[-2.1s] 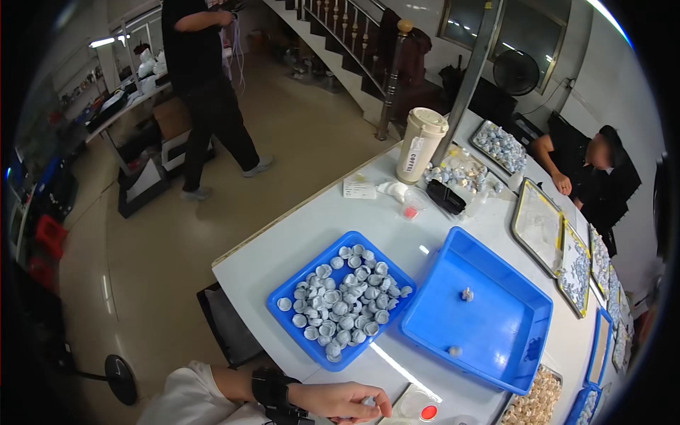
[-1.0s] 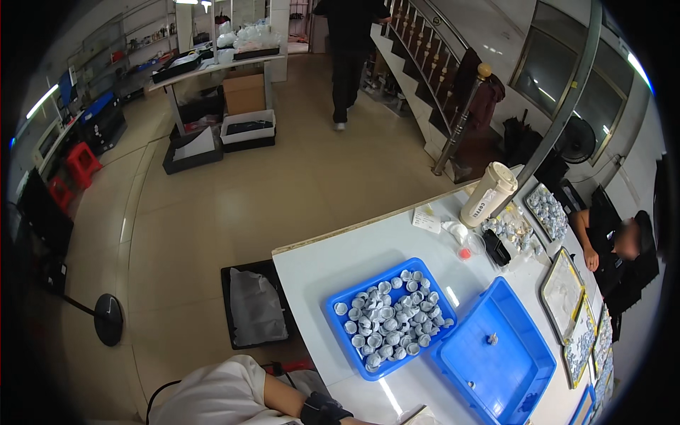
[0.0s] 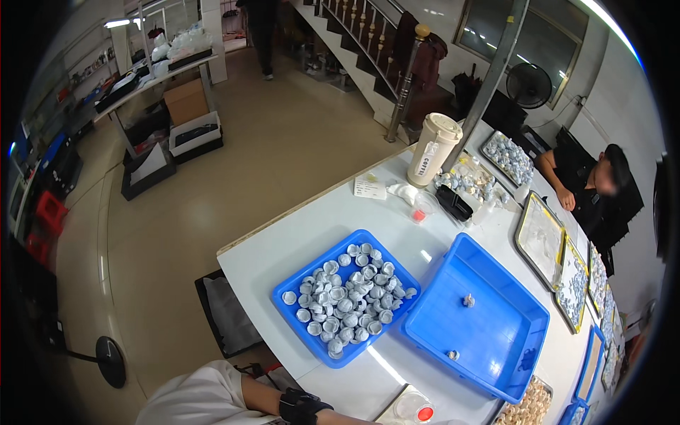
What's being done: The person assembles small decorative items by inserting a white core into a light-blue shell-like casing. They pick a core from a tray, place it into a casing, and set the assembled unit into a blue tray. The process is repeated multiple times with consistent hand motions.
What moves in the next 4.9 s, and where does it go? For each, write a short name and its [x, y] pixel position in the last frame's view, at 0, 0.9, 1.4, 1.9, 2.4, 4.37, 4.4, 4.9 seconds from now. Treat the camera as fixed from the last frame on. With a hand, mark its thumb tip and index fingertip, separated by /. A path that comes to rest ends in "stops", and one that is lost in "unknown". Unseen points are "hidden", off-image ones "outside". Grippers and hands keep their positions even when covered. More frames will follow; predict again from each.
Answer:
large blue plastic tray: [480, 317] [480, 317] [480, 317] [480, 317] [480, 317] [480, 317] [480, 317] [472, 331]
light-blue shell casing: hidden [387, 405] [393, 407] [393, 414] outside [425, 332] [429, 331] [416, 341]
cream-white core: hidden outside outside outside outside [425, 338] [427, 334] [419, 342]
left hand: outside [379, 410]/[402, 410] [388, 408]/[411, 402] [380, 420]/[408, 408] outside [425, 342]/[431, 326] [426, 339]/[434, 323] [391, 371]/[409, 364]

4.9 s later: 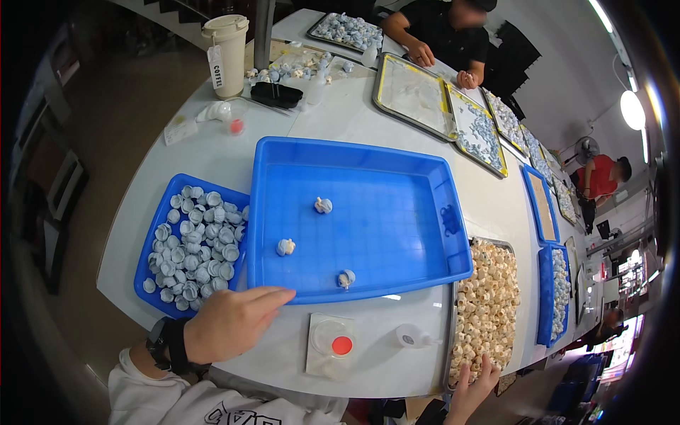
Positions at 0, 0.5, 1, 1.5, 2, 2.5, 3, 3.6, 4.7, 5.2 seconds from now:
large blue plastic tray: [356, 221] [357, 226] [355, 232] [349, 238] stops
light-blue shell casing: hidden hidden hidden hidden [299, 405] [289, 386] [280, 369] [286, 369] [300, 373] [309, 392]
cream-white core: hidden [470, 359] [490, 365] [434, 389] [318, 408] [321, 406] [349, 380] [343, 378] [355, 401] [338, 411]
left hand: [272, 313]/[288, 296] [266, 318]/[281, 306] [258, 317]/[271, 309] [314, 422]/[313, 406] [313, 422]/[324, 408] [320, 414]/[321, 405] [289, 377]/[298, 367] [293, 377]/[303, 364] [299, 373]/[323, 358] [304, 395]/[326, 379]
right hand: [469, 367]/[488, 359] [466, 358]/[471, 354] [483, 362]/[492, 354] [314, 421]/[318, 413] [315, 417]/[327, 408] [313, 411]/[327, 406] [350, 389]/[353, 374] [346, 386]/[347, 371] [343, 404]/[369, 397] [323, 416]/[351, 405]

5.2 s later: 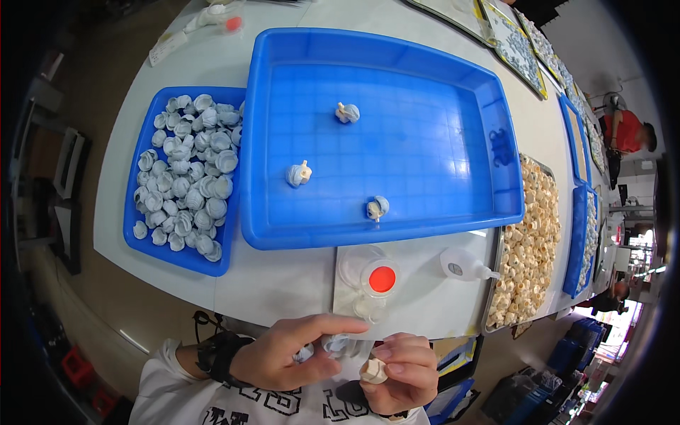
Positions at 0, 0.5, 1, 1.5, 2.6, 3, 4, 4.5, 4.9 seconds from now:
assembled blue and white figurine: [347, 113] [347, 113] [347, 113] [347, 113] [347, 113] [347, 113] [336, 107] [336, 108] [334, 99]
light-blue shell casing: [337, 344] [342, 351] [348, 358] [351, 365] [350, 142] stops
cream-white core: [373, 371] [358, 361] [354, 362] [361, 370] [351, 151] stops
light-blue shell casing: [303, 352] hidden hidden hidden [278, 307] hidden hidden hidden hidden
left hand: [332, 354]/[359, 329] [331, 366]/[358, 330] [338, 366]/[360, 317] [344, 381]/[363, 325] [273, 281]/[310, 293] [259, 329]/[274, 331] [309, 110]/[324, 88] [320, 117]/[324, 96] [322, 107]/[314, 88]
right hand: [355, 378]/[391, 365] [346, 364]/[369, 358] [331, 379]/[357, 350] [330, 385]/[357, 352] outside outside outside outside outside

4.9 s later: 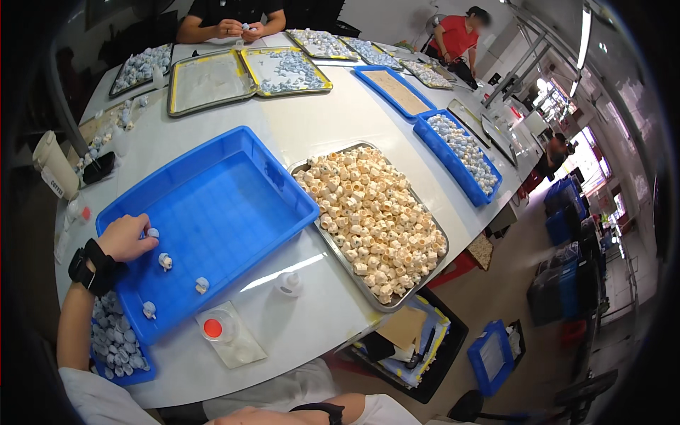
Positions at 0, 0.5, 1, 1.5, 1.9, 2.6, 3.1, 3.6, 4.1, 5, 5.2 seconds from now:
assembled blue and white figurine: [152, 234] [147, 228] [159, 232] [128, 274] [232, 301] [431, 304] [417, 165] hidden hidden hidden hidden
left hand: [151, 243]/[143, 232] [149, 234]/[140, 231] [159, 241]/[152, 227] [135, 291]/[133, 282] outside/[208, 408] [172, 392]/[176, 377] [157, 389]/[161, 371] [150, 379]/[153, 364] [143, 367]/[149, 351] [156, 392]/[164, 375] [164, 394]/[171, 378]
right hand: outside outside outside outside outside [429, 318]/[439, 291] [424, 159]/[418, 162] [440, 94]/[433, 100] [472, 116]/[461, 115] [385, 265]/[390, 250] [382, 260]/[386, 245]

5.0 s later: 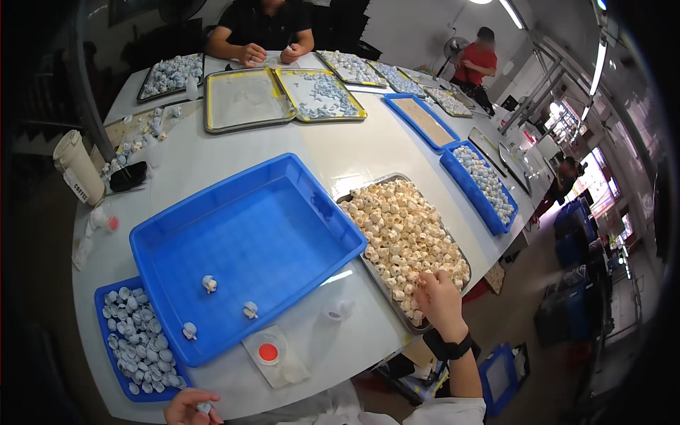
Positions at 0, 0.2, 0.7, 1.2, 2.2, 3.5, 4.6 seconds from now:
light-blue shell casing: [204, 407] [213, 409] [230, 407] [273, 412] [236, 387] [258, 405] [281, 407]
cream-white core: hidden hidden [431, 274] hidden hidden [314, 374] [310, 409]
left hand: [202, 413]/[209, 395] [210, 414]/[216, 399] [229, 418]/[241, 413] outside/[286, 424] [241, 406]/[246, 392] [255, 412]/[255, 395] [278, 418]/[267, 403]
right hand: [418, 291]/[423, 278] [415, 287]/[420, 274] [426, 274]/[430, 264] outside [316, 393]/[307, 375] [316, 382]/[309, 369] [303, 419]/[306, 398]

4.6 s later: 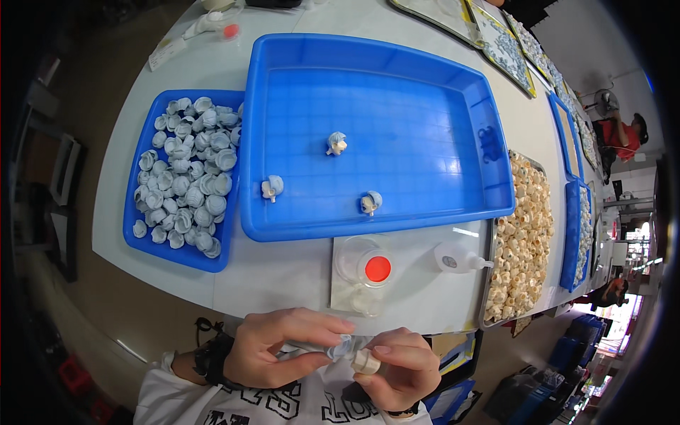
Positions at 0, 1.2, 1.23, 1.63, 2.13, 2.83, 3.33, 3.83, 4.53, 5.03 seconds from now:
small blue tray of shell casings: [184, 176] [184, 176] [184, 176] [184, 176] [184, 176] [184, 176] [186, 177] [189, 179] [186, 217] [186, 217]
light-blue shell casing: [339, 346] [348, 362] [348, 362] [346, 364] [344, 379] [303, 264] [287, 148] stops
cream-white core: [365, 361] [357, 365] [358, 365] [355, 367] [355, 381] [317, 268] [278, 148] stops
left hand: [324, 358]/[333, 338] [330, 367]/[343, 313] [330, 368]/[342, 313] [332, 370]/[347, 317] [328, 386]/[358, 320] [292, 286]/[312, 224] [175, 261]/[132, 208] [189, 261]/[138, 204] [187, 273]/[160, 228] [186, 261]/[155, 238]
right hand: [353, 371]/[380, 349] [317, 369]/[340, 331] [317, 371]/[340, 333] [319, 374]/[342, 342] [317, 390]/[335, 351] [358, 410]/[412, 340] [383, 403]/[382, 355] [370, 393]/[363, 350] [362, 380]/[356, 342] [357, 375]/[350, 344]

